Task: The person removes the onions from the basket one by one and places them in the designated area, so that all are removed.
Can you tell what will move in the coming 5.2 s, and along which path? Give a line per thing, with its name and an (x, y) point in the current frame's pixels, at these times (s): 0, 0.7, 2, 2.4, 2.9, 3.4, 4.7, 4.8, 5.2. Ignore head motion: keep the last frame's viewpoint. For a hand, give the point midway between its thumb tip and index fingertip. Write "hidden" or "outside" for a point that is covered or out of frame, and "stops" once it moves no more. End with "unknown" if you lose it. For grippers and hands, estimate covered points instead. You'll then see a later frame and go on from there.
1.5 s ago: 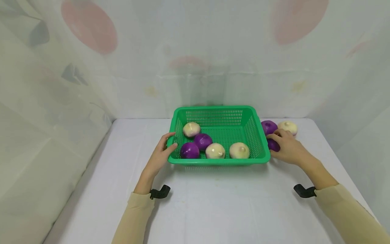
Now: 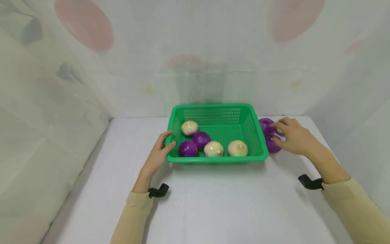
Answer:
white onion: (238, 148) (238, 148) (238, 148) (237, 149) (236, 148) (235, 147) (248, 132) (251, 130) (264, 127)
right hand: (269, 134) (257, 133) (232, 144) (229, 148) (228, 152) (226, 149) (243, 134) (246, 132) (258, 129)

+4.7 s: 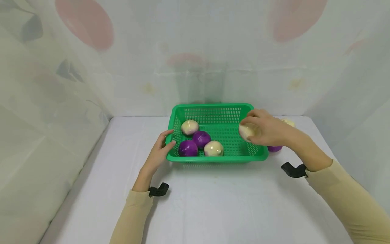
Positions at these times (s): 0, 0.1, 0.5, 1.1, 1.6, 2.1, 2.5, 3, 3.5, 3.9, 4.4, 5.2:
white onion: (249, 131) (252, 130) (265, 127) (282, 125) (290, 130) (293, 136) (292, 142) stops
right hand: (243, 133) (246, 132) (259, 128) (275, 126) (283, 128) (286, 135) (285, 140) (285, 140) (285, 138) (285, 131) (276, 131) (259, 139)

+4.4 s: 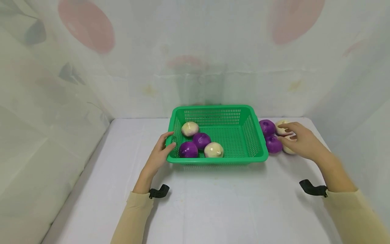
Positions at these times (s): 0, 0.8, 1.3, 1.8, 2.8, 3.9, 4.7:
right hand: (275, 133) (259, 140) (254, 141) stops

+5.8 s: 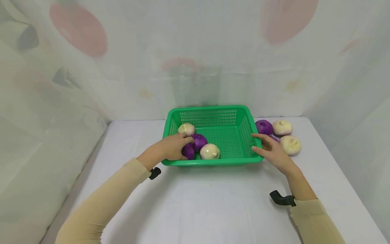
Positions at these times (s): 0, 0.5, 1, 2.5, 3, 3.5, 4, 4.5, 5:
purple onion: (186, 151) (188, 150) (188, 149) (169, 126) (158, 122) (153, 124) (152, 127) (156, 131) (157, 131)
left hand: (187, 152) (188, 151) (190, 152) (170, 128) (158, 122) (153, 123) (153, 126) (156, 129) (160, 129)

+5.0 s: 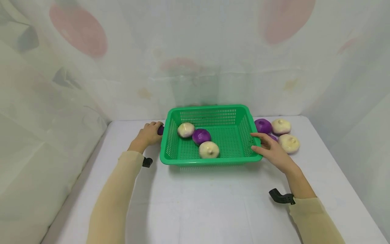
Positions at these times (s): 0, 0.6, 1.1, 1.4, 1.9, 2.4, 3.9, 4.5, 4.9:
left hand: (160, 129) (155, 126) (155, 117) (164, 112) (180, 111) (187, 117) (190, 128) (190, 125) (188, 124)

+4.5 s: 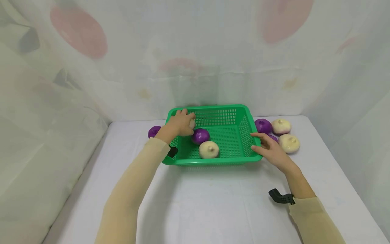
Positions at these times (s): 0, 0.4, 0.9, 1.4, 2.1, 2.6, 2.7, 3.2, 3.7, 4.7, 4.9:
white onion: (188, 124) (186, 122) (179, 120) (168, 118) (147, 121) (140, 126) (139, 126) (139, 132) (141, 134) stops
left hand: (190, 125) (188, 124) (180, 122) (168, 120) (146, 122) (139, 127) (138, 127) (139, 132) (141, 134) (141, 123) (143, 119)

